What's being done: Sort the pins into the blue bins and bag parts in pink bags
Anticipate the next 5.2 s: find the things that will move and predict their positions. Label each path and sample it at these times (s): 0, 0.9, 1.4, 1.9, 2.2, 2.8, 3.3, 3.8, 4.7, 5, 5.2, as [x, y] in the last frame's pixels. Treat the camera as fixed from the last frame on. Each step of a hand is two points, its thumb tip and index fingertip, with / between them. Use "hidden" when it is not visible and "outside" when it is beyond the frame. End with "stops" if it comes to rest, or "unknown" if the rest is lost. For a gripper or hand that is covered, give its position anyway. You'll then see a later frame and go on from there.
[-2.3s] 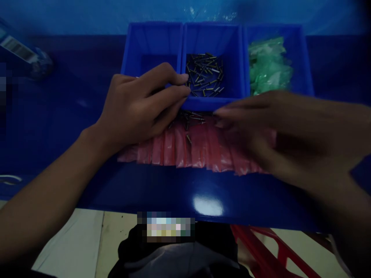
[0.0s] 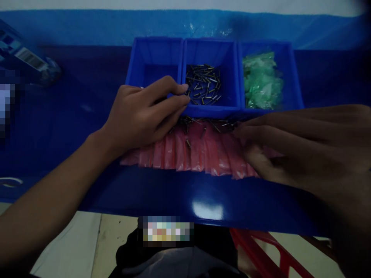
small metal pin: hidden hidden hidden hidden hidden hidden [195, 127] [195, 127] [194, 127] [219, 114] hidden
right hand: [239, 137]/[237, 142] [239, 116]/[245, 98] [199, 160]/[183, 150] [190, 149]/[181, 145] [193, 146]/[187, 143] [217, 133]/[200, 120] [209, 135]/[201, 131] [224, 129]/[213, 103] [201, 142]/[191, 137] [216, 127]/[220, 117] [226, 118]/[224, 75]

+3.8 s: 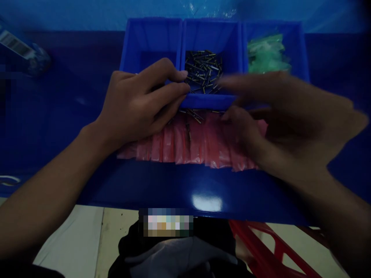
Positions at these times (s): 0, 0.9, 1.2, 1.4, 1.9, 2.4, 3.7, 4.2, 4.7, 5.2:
small metal pin: [197, 117] [194, 119] [221, 103] hidden hidden hidden hidden hidden hidden hidden
right hand: [225, 119]/[214, 89] [201, 134]/[190, 129] [217, 117]/[222, 106] [228, 107]/[228, 55] [200, 131]/[183, 123] [208, 119]/[198, 120] [215, 124]/[218, 124] [253, 74]/[250, 64] [194, 141]/[190, 141] [185, 145]/[180, 144]

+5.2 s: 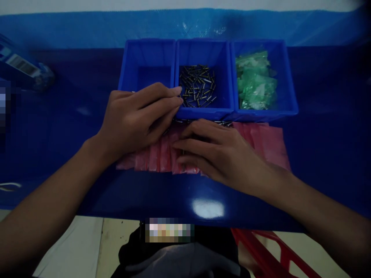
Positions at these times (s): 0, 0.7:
small metal pin: [183, 152] [196, 101]
right hand: [181, 156]/[177, 154] [212, 118]/[202, 116]

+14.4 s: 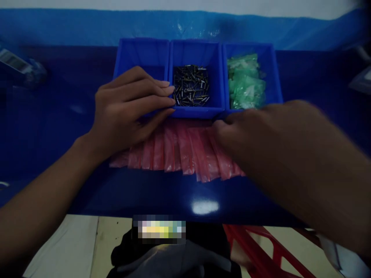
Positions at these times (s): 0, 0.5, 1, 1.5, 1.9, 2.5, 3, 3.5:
pink zip bag with parts: hidden hidden [272, 151] [269, 151] [256, 143] [253, 143] [269, 151] hidden
left hand: [173, 120]/[179, 102] [172, 114]/[181, 105] [169, 110]/[177, 102] [202, 173]/[216, 160] [195, 172]/[203, 158] [207, 173]/[210, 158] [190, 205]/[179, 151] unknown

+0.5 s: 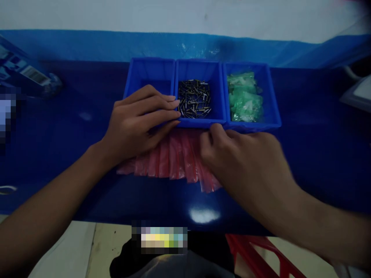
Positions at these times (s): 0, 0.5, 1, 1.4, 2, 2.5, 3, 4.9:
pink zip bag with parts: hidden [271, 162] [269, 161] [256, 153] [253, 153] [268, 162] [241, 119] hidden
left hand: [178, 125]/[186, 118] [175, 121]/[183, 115] [205, 180]/[219, 169] [198, 180]/[206, 166] [210, 181]/[213, 167] [197, 211]/[187, 161] [199, 177]/[215, 106] unknown

